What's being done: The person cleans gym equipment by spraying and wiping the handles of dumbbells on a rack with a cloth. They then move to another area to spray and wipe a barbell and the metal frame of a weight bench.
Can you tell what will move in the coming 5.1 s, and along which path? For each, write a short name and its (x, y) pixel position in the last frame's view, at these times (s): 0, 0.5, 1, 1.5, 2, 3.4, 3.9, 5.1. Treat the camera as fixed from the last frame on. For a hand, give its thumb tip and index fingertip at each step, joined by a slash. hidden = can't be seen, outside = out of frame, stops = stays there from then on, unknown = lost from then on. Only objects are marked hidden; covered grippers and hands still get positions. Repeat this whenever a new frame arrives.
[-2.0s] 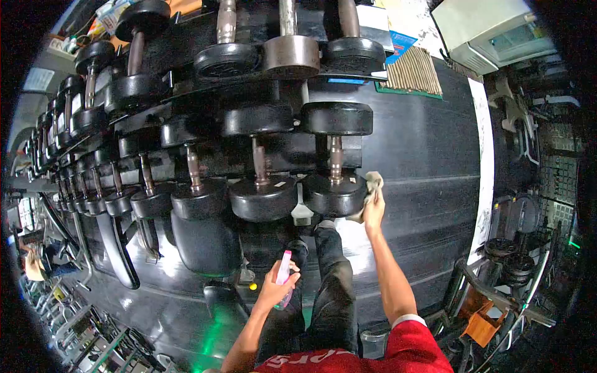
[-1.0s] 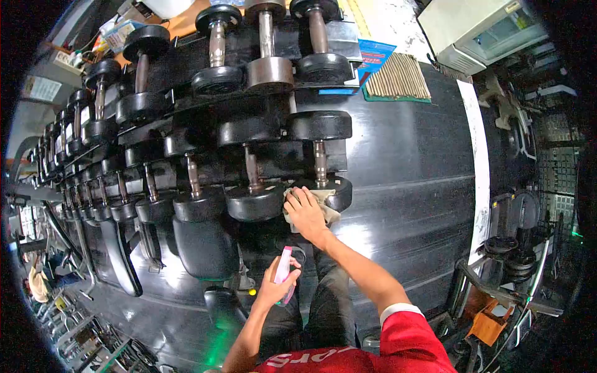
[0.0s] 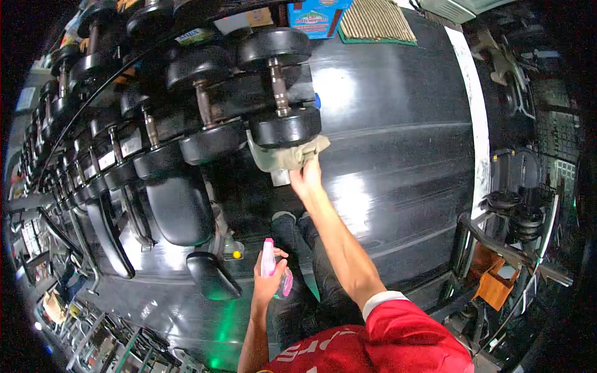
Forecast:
pink spray bottle: (273, 266) (267, 259) (254, 257) (243, 222) (253, 206) (244, 222) (230, 222) (253, 347)
beige cleaning cloth: (297, 154) (279, 152) (281, 163) (320, 176) (313, 177) (279, 176) (263, 149) (345, 294)
left hand: (284, 261)/(280, 252) (281, 257)/(275, 249) (267, 254)/(261, 246) (253, 223)/(249, 215) (260, 209)/(255, 204) (253, 225)/(249, 219) (242, 223)/(237, 215) (273, 348)/(265, 333)
right hand: (312, 144)/(301, 137) (295, 139)/(290, 136) (289, 138)/(279, 136) (329, 171)/(321, 158) (313, 174)/(314, 168) (282, 180)/(284, 176) (258, 156)/(246, 149) (356, 299)/(361, 287)

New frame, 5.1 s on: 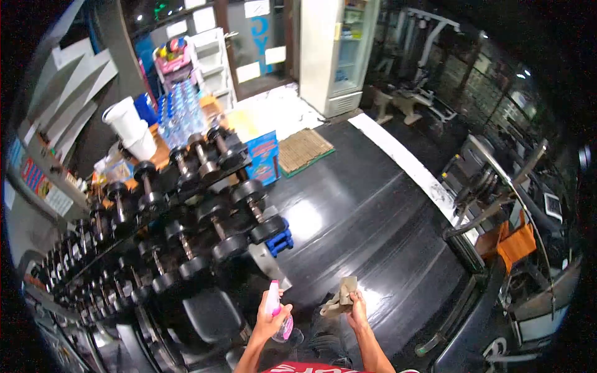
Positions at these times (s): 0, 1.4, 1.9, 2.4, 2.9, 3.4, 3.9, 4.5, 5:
pink spray bottle: (277, 310) (439, 226) (444, 174) (449, 159) (469, 153) (468, 149) (466, 149) (482, 160) (471, 140)
beige cleaning cloth: (341, 296) (452, 255) (460, 212) (464, 199) (486, 187) (488, 176) (491, 169) (493, 180) (492, 157)
left hand: (289, 305)/(280, 292) (442, 238)/(447, 226) (451, 181)/(451, 177) (456, 166)/(456, 162) (474, 158)/(474, 156) (474, 153)/(473, 150) (472, 152)/(470, 152) (485, 163)/(484, 164) (476, 144)/(476, 144)
right hand: (350, 294)/(349, 286) (461, 256)/(459, 251) (469, 216)/(466, 211) (472, 204)/(469, 199) (493, 191)/(491, 190) (498, 180)/(491, 175) (499, 171)/(492, 170) (501, 182)/(495, 184) (488, 156)/(493, 158)

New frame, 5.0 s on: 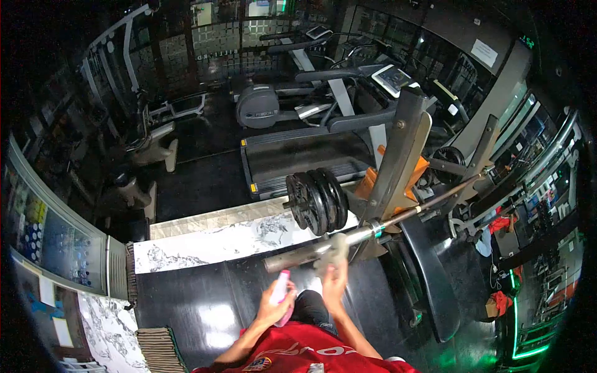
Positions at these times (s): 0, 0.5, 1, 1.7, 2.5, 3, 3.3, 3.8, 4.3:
pink spray bottle: (281, 295) (254, 292) (253, 286) (251, 288) (244, 291) (256, 292) (246, 296) (245, 295) hidden
beige cleaning cloth: (332, 255) (328, 247) (280, 264) (298, 257) (344, 240) (278, 259) (352, 232) (314, 253) (269, 258)
left hand: (295, 292)/(292, 286) (265, 287)/(262, 281) (265, 282)/(260, 276) (262, 284)/(258, 278) (257, 288)/(252, 281) (269, 293)/(265, 284) (261, 296)/(256, 287) (259, 293)/(254, 286) unknown
right hand: (327, 266)/(336, 253) (341, 258)/(332, 248) (299, 274)/(287, 266) (312, 262)/(304, 256) (353, 241)/(350, 232) (296, 260)/(287, 251) (360, 232)/(357, 226) (327, 247)/(318, 240) (277, 257)/(268, 249)

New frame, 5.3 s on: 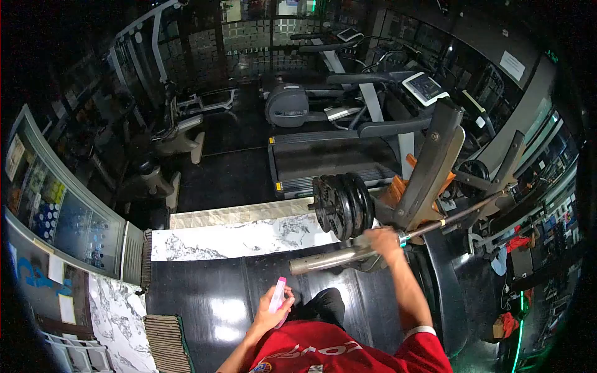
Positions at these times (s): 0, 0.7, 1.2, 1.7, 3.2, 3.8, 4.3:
beige cleaning cloth: (364, 243) (354, 246) (310, 265) (352, 249) (388, 253) (308, 280) (392, 249)
right hand: (372, 240)/(368, 237) (365, 254)/(359, 250) (321, 275)/(312, 268) (353, 261)/(351, 251) (390, 258)/(399, 252) (315, 286)/(317, 275) (391, 252)/(401, 246)

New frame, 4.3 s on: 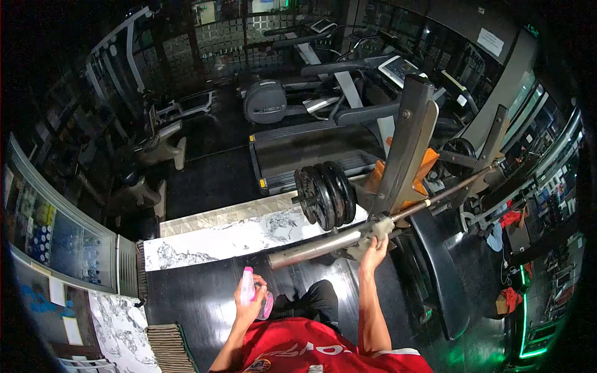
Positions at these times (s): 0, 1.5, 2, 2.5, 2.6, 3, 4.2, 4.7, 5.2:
pink spray bottle: (252, 291) (247, 294) (240, 293) (236, 294) (236, 295) (233, 295) (245, 291) (280, 284) (259, 288)
beige cleaning cloth: (375, 235) (373, 233) (312, 260) (336, 264) (354, 255) (271, 281) (357, 258) (364, 223) (376, 228)
left hand: (265, 287)/(259, 279) (260, 290)/(254, 282) (252, 289)/(246, 281) (247, 289)/(241, 282) (248, 291)/(241, 284) (246, 291)/(239, 283) (257, 289)/(251, 280) (293, 290)/(293, 278) (276, 287)/(269, 275)
right hand: (375, 238)/(385, 231) (371, 239)/(381, 229) (311, 269)/(316, 261) (349, 263)/(347, 253) (364, 252)/(367, 245) (283, 275)/(275, 272) (367, 257)/(366, 250) (363, 218)/(361, 214) (383, 237)/(386, 223)

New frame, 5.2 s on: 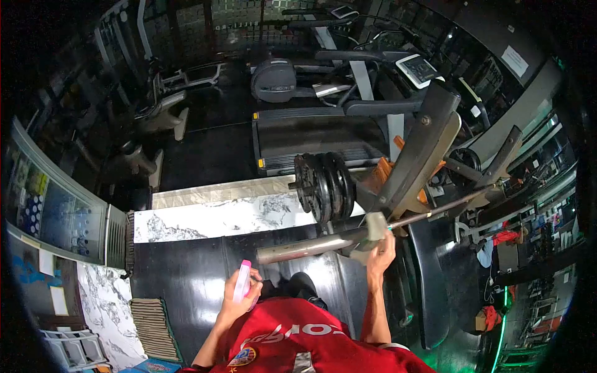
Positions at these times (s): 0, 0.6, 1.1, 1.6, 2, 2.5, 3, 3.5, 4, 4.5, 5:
pink spray bottle: (243, 284) (308, 276) (326, 277) (336, 296) (334, 303) (333, 307) (328, 302) (324, 303) (325, 302) (321, 303) (325, 291)
beige cleaning cloth: (373, 233) (361, 219) (365, 222) (370, 222) (367, 223) (366, 227) (385, 231) (367, 227) (361, 228) (366, 225) (371, 220)
left hand: (261, 286)/(255, 273) (323, 275)/(318, 264) (340, 275)/(334, 266) (349, 291)/(343, 285) (346, 299)/(341, 292) (345, 303)/(340, 296) (339, 296)/(334, 290) (335, 297)/(330, 293) (337, 297)/(332, 291) (332, 297)/(327, 292) (336, 286)/(331, 280)
right hand: (379, 243)/(384, 230) (370, 222)/(366, 215) (372, 223)/(369, 213) (377, 228)/(377, 219) (373, 215)/(372, 209) (370, 217)/(369, 216) (395, 217)/(388, 215) (373, 224)/(374, 218) (361, 217)/(357, 207) (374, 222)/(373, 212) (376, 222)/(377, 212)

